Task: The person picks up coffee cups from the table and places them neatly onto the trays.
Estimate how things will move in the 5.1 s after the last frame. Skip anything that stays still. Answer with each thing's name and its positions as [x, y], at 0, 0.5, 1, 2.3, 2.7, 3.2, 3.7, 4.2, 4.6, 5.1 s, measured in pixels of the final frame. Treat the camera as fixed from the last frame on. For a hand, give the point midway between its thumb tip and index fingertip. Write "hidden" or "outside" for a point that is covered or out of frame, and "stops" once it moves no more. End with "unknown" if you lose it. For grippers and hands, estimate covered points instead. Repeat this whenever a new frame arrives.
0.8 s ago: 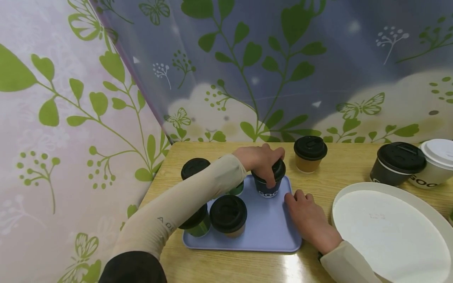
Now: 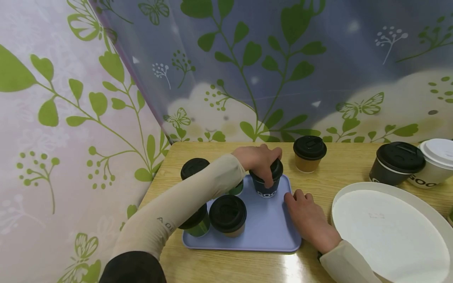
brown cup with black lid: [309, 153] [309, 153] [309, 153] [312, 155] [312, 156] [314, 160] [316, 166] [326, 155] [335, 153] [337, 160]
left hand: [272, 171] [273, 171] [299, 147] [321, 151] [318, 155] [319, 157] [320, 163] [336, 151] [346, 148] [347, 155]

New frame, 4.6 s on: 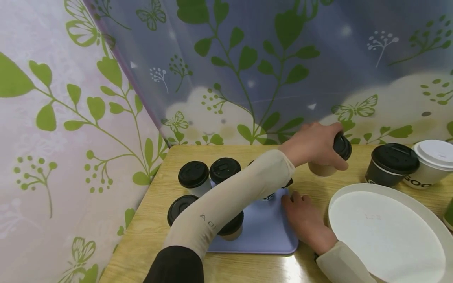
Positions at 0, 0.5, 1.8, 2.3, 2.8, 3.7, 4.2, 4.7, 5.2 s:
brown cup with black lid: [330, 155] [332, 162] [310, 184] [298, 195] [284, 204] [273, 215] [271, 220] stops
left hand: [341, 149] [341, 156] [317, 179] [306, 189] [289, 197] [278, 212] [279, 216] stops

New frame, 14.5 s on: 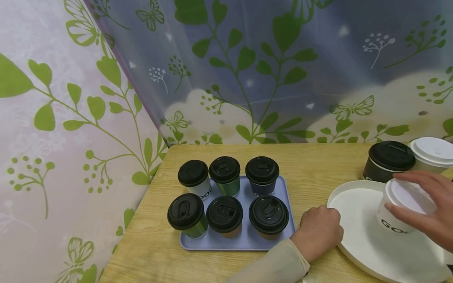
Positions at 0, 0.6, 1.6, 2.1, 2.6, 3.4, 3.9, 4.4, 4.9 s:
white cup with white lid: [404, 206] [398, 203] [402, 197] [403, 196] [403, 197] [407, 203] stops
large black cup with black lid: [388, 162] [388, 162] [388, 162] [388, 162] [388, 162] [388, 162] [384, 162] [378, 156] [371, 150]
right hand: [381, 186] [377, 182] [379, 176] [380, 174] [379, 172] [377, 142] [371, 149] unknown

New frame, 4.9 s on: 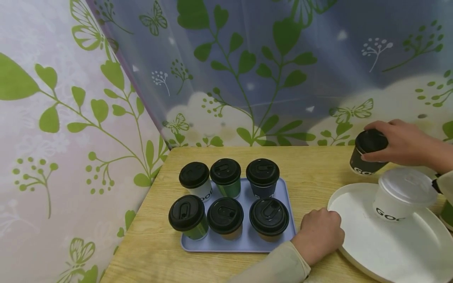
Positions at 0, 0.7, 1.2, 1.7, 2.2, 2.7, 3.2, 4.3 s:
large black cup with black lid: [370, 153] [361, 156] [356, 161] [355, 169] [358, 176] [359, 183] [358, 191] [354, 199]
right hand: [360, 143] [348, 146] [340, 151] [339, 158] [342, 165] [343, 171] [342, 179] [337, 189]

